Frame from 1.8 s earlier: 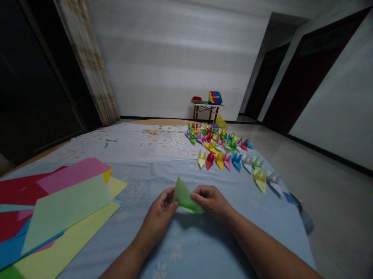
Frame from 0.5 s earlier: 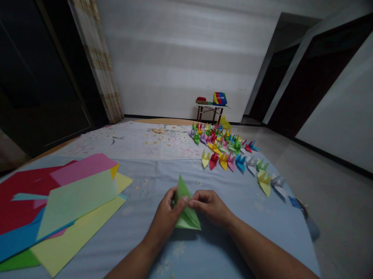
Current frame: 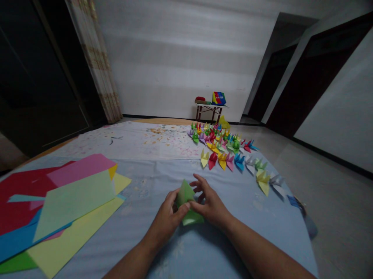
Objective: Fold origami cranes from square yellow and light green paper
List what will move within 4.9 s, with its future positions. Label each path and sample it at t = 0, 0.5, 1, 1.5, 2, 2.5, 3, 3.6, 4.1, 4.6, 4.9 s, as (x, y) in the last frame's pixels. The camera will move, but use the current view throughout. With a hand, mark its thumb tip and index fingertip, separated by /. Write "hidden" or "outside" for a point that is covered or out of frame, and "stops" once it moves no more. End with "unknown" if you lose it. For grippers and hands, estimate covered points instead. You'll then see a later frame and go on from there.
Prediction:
folded light green origami paper: (188, 201) (192, 206) (186, 212) (182, 214) (183, 216) (187, 206) (192, 203) (189, 204) stops
left hand: (189, 203)/(188, 189) (188, 206)/(189, 189) (183, 194)/(184, 195) (183, 199)/(179, 188) (184, 196)/(180, 188) (181, 195)/(180, 186) (198, 227)/(196, 208) (202, 240)/(199, 209) (203, 242)/(200, 212) stops
right hand: (191, 204)/(191, 180) (195, 192)/(194, 192) (192, 202)/(189, 200) (196, 199)/(190, 190) (190, 202)/(188, 195) (195, 194)/(195, 198) (199, 196)/(196, 192) (194, 200)/(188, 191) (199, 204)/(193, 192) (203, 204)/(196, 196) (191, 201)/(185, 195)

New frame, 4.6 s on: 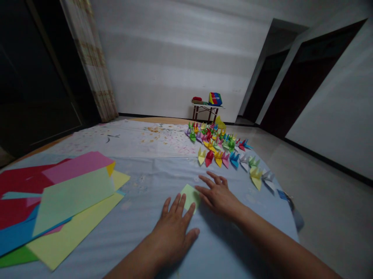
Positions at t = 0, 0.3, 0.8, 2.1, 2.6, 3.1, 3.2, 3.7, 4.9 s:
left hand: (199, 231)/(197, 206) (200, 233)/(197, 207) (206, 248)/(198, 213) (192, 224)/(188, 201) (186, 214)/(187, 200) (185, 212)/(189, 201) (187, 213)/(191, 202) (189, 216)/(193, 207) (186, 227)/(193, 211)
right hand: (200, 198)/(194, 191) (189, 196)/(183, 190) (193, 192)/(188, 183) (203, 202)/(196, 191) (204, 193)/(194, 188) (205, 198)/(196, 194) (204, 199)/(196, 195) (200, 196)/(199, 198) (191, 197)/(189, 195)

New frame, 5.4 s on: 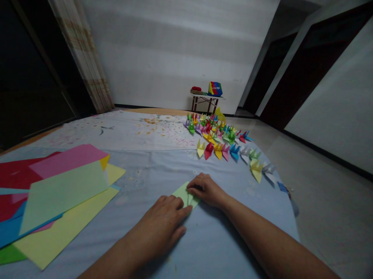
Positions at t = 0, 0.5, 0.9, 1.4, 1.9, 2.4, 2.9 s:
left hand: (184, 230)/(195, 211) (184, 235)/(195, 210) (186, 233)/(193, 212) (185, 233)/(194, 211) (186, 235)/(196, 211) (185, 234)/(197, 210) (179, 241)/(194, 219)

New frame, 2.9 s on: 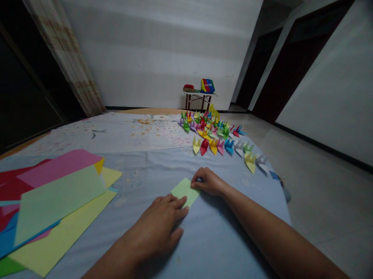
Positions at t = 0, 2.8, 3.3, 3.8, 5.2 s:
right hand: (192, 185)/(192, 184) (190, 180)/(192, 183) (190, 181)/(192, 183) (190, 181)/(192, 181) (189, 208)/(186, 196)

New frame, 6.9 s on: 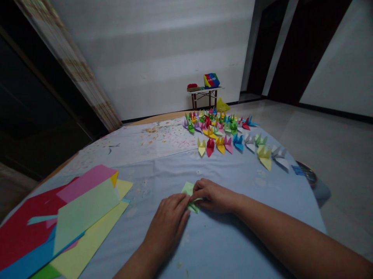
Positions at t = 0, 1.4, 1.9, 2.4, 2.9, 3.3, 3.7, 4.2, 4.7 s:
left hand: (188, 214)/(192, 199) (190, 225)/(192, 201) (191, 226)/(190, 200) (190, 225)/(191, 200) (191, 225)/(192, 201) (190, 226)/(192, 201) (187, 219)/(189, 197) (182, 193)/(184, 195) (185, 194)/(182, 199)
right hand: (197, 205)/(189, 203) (197, 199)/(191, 197) (198, 201)/(187, 199) (198, 201)/(190, 201) (198, 197)/(190, 193) (196, 197)/(190, 192) (195, 197)/(190, 194) stops

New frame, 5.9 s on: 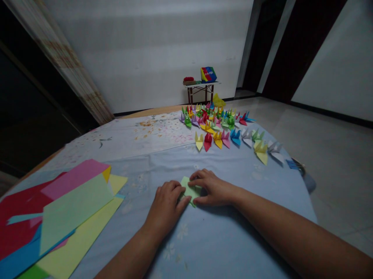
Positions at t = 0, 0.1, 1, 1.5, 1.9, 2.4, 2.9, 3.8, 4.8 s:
left hand: (189, 198)/(188, 192) (190, 199)/(188, 192) (190, 198)/(186, 192) (189, 197)/(187, 192) (187, 197)/(187, 189) (188, 198)/(189, 191) (187, 209)/(190, 194) (180, 208)/(188, 192) (177, 211)/(187, 192)
right hand: (195, 204)/(187, 187) (196, 205)/(187, 187) (197, 205)/(187, 187) (195, 205)/(187, 187) (195, 206)/(187, 187) (195, 206)/(187, 188) (196, 207)/(187, 189) (192, 207)/(185, 201) (194, 208)/(186, 204)

